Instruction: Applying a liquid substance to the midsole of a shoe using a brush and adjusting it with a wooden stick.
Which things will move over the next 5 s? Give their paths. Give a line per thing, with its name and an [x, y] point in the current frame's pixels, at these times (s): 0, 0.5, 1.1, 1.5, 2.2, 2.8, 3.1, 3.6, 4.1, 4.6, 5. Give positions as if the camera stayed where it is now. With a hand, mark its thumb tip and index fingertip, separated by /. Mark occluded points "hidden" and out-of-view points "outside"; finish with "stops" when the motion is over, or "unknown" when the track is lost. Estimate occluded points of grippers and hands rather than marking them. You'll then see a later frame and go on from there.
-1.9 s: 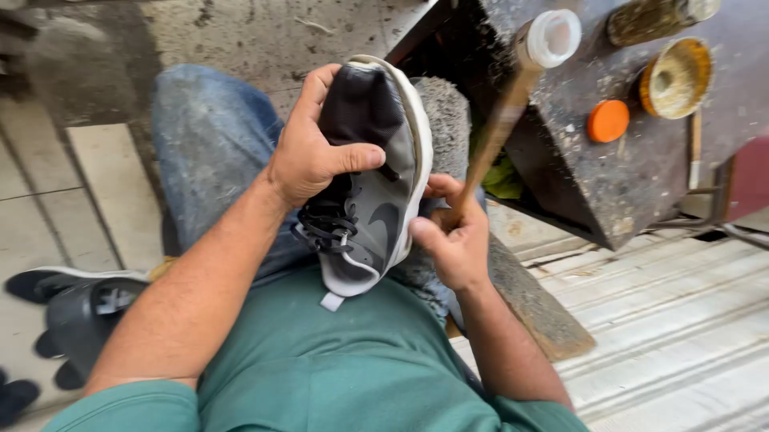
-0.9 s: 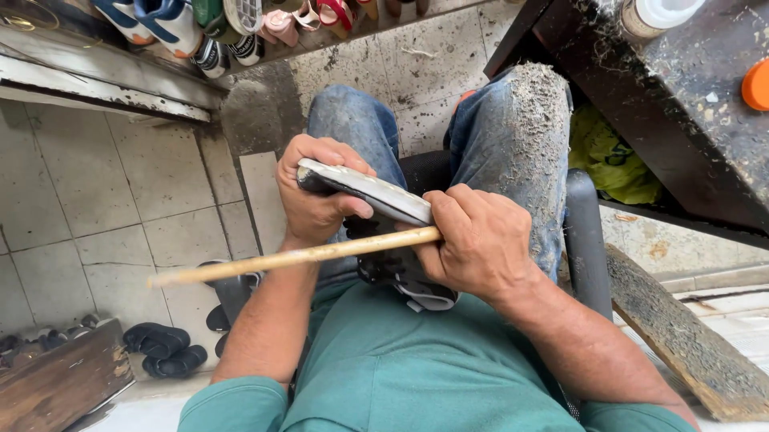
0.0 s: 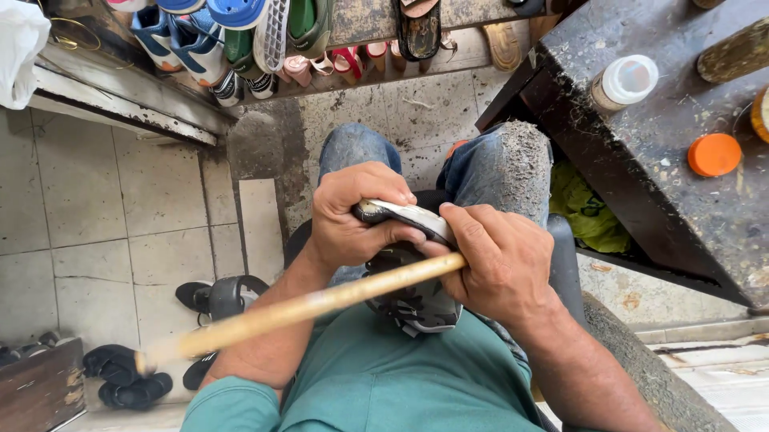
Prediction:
gray and black sneaker with white sole: [406, 257] [415, 253] [425, 250] [425, 236] [448, 219] [454, 217] [453, 216] [450, 219] [446, 221] [446, 225] [448, 255]
long wooden-handled brush: [330, 300] [346, 289] [347, 288] [375, 255] [576, 125] [527, 122] [541, 124] [543, 131] [517, 142] [455, 198] [442, 337]
left hand: [422, 237]/[405, 204] [436, 228]/[423, 206] [448, 227]/[443, 196] [447, 202]/[441, 184] [476, 192]/[418, 104] [486, 174]/[437, 105] [485, 180]/[445, 107] [483, 203]/[434, 111] [471, 209]/[429, 116] [452, 186]/[463, 132] [467, 239]/[476, 200]
right hand: [431, 240]/[443, 208] [443, 233]/[455, 207] [454, 227]/[458, 204] [453, 224]/[458, 193] [491, 197]/[491, 197] [497, 193]/[496, 164] [496, 194]/[495, 166] [487, 205]/[485, 178] [482, 216]/[480, 188] [489, 218]/[495, 216] [489, 236]/[499, 215]

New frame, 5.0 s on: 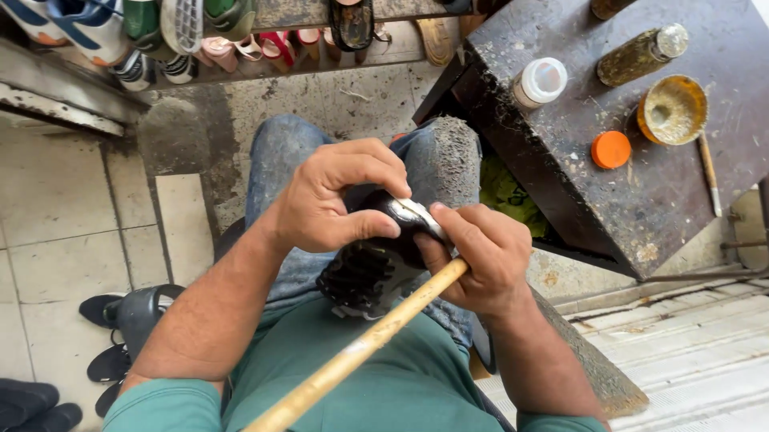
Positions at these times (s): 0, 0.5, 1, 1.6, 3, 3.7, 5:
gray and black sneaker with white sole: [382, 252] [377, 255] [384, 257] [406, 220] [395, 202] [423, 135] [423, 130]
long wooden-handled brush: [379, 336] [328, 338] [344, 328] [695, 248] [623, 164] [523, 109] [749, 138]
left hand: [399, 235]/[407, 196] [411, 228]/[412, 210] [424, 222]/[427, 217] [439, 183]/[435, 119] [429, 165]/[425, 113] [439, 311]/[456, 212] [462, 193]/[465, 195]
right hand: [422, 232]/[430, 211] [423, 236]/[428, 213] [428, 231]/[431, 211] [652, 220]/[571, 187] [493, 228]/[496, 227] [485, 195]/[465, 198] [581, 109]/[586, 92]

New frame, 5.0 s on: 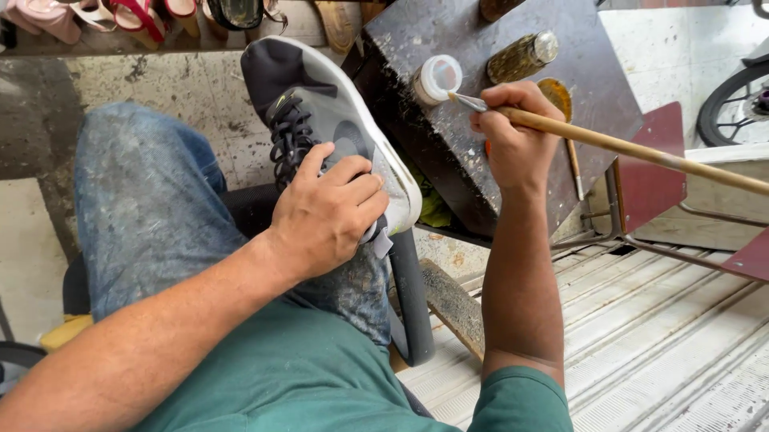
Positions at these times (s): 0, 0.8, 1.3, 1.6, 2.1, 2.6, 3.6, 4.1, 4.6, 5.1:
gray and black sneaker with white sole: [327, 134] [317, 101] [314, 113] [318, 122] [311, 128] stops
long wooden-handled brush: [613, 144] [609, 65] [585, 140] [574, 214] [545, 258] [540, 238] [542, 216] [545, 155] [589, 86] [616, 48]
left hand: [375, 202]/[378, 203] [375, 169]/[378, 180] [377, 178]/[369, 199] [381, 200]/[380, 201] [379, 210]/[377, 200] [377, 209]/[378, 199] [379, 211]/[377, 206] [375, 202]/[373, 201] [368, 209]/[373, 199] [375, 212]/[375, 199]
right hand: [481, 112]/[485, 96] [486, 68]/[497, 62] [543, 101]/[549, 128] [482, 194]/[503, 182] [411, 195]/[422, 191] [402, 183]/[415, 184] [402, 170]/[413, 174] [419, 153]/[424, 155] [486, 83]/[494, 73] [485, 67]/[496, 54]

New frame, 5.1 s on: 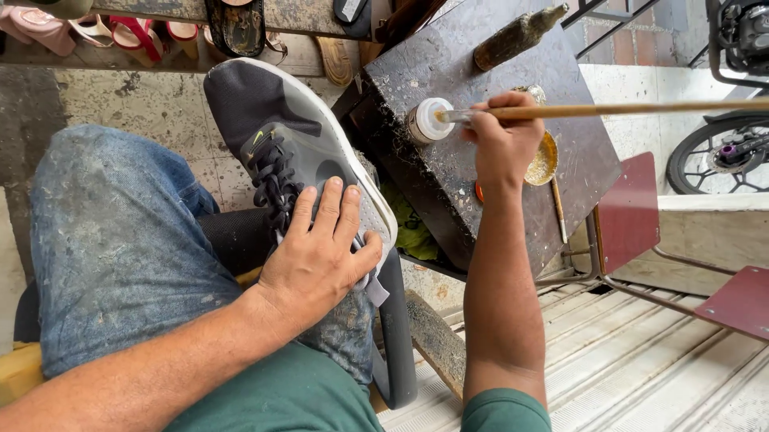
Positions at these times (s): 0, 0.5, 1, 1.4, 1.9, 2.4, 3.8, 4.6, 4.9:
long wooden-handled brush: [601, 109] [554, 188] [512, 165] [499, 147] [504, 149] [508, 148] [528, 175] [527, 213] [518, 212]
right hand: [479, 115]/[490, 104] [484, 157]/[479, 149] [387, 172]/[405, 165] [373, 158]/[389, 151] [376, 162]/[393, 159] [377, 159]/[394, 160] [401, 203]/[412, 204] [394, 201]/[411, 200] [380, 183]/[397, 183]

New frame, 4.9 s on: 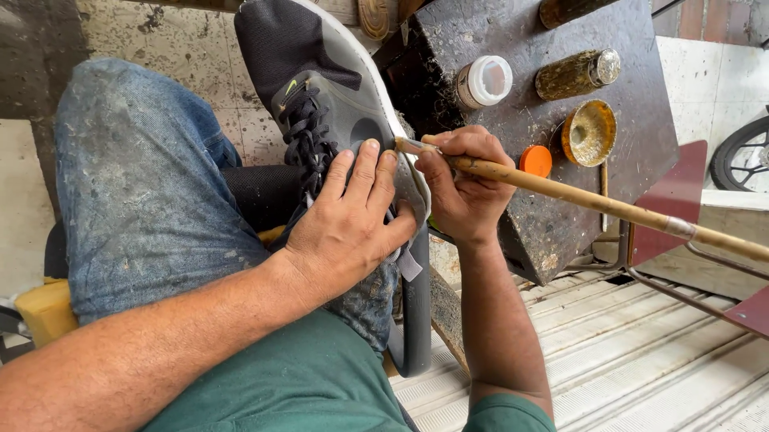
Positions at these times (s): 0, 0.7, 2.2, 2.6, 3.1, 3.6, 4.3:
gray and black sneaker with white sole: [334, 114] [335, 115] [331, 132] [325, 135] [314, 131] stops
long wooden-handled brush: [583, 198] [608, 145] [701, 88] [649, 160] [598, 224] [595, 207] [611, 239]
left hand: [401, 216]/[404, 202] [395, 210]/[396, 206] [424, 195]/[419, 201] [414, 198]/[409, 203] [411, 207]/[409, 208] [412, 208]/[406, 215] [412, 207]/[405, 218]
right hand: [424, 150]/[445, 153] [437, 184]/[448, 189] [551, 72]/[565, 68] [582, 140]/[599, 137] [449, 195]/[479, 199] [448, 189]/[476, 196] [458, 192]/[480, 206]

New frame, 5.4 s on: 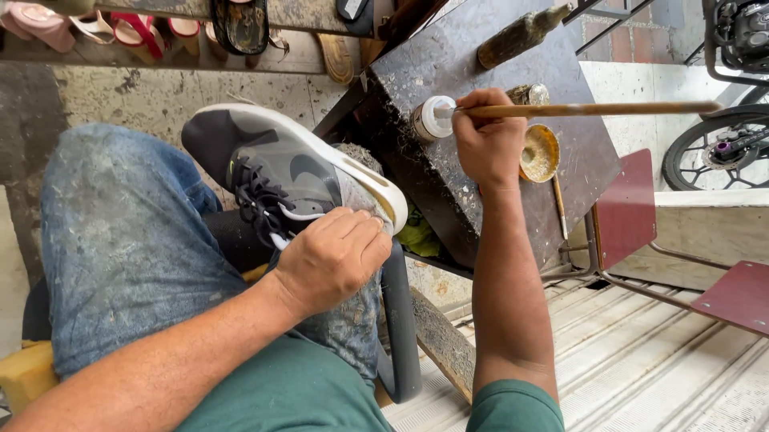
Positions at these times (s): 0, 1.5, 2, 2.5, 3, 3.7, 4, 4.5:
long wooden-handled brush: [577, 109] [524, 206] [525, 213] [516, 206] [518, 207] [529, 225] [543, 226] [559, 273]
left hand: [383, 231]/[379, 240] [385, 232]/[380, 238] [384, 235]/[380, 240] [383, 234]/[380, 241] [383, 236]/[381, 244] [384, 236]/[380, 243] [379, 240]/[381, 239] [377, 237]/[363, 234]
right hand: [461, 112]/[463, 108] [433, 209]/[463, 206] [428, 207]/[459, 210] [411, 201]/[439, 202] [406, 198]/[435, 203] [419, 216]/[444, 224] [417, 226]/[430, 234] [412, 216]/[432, 228]

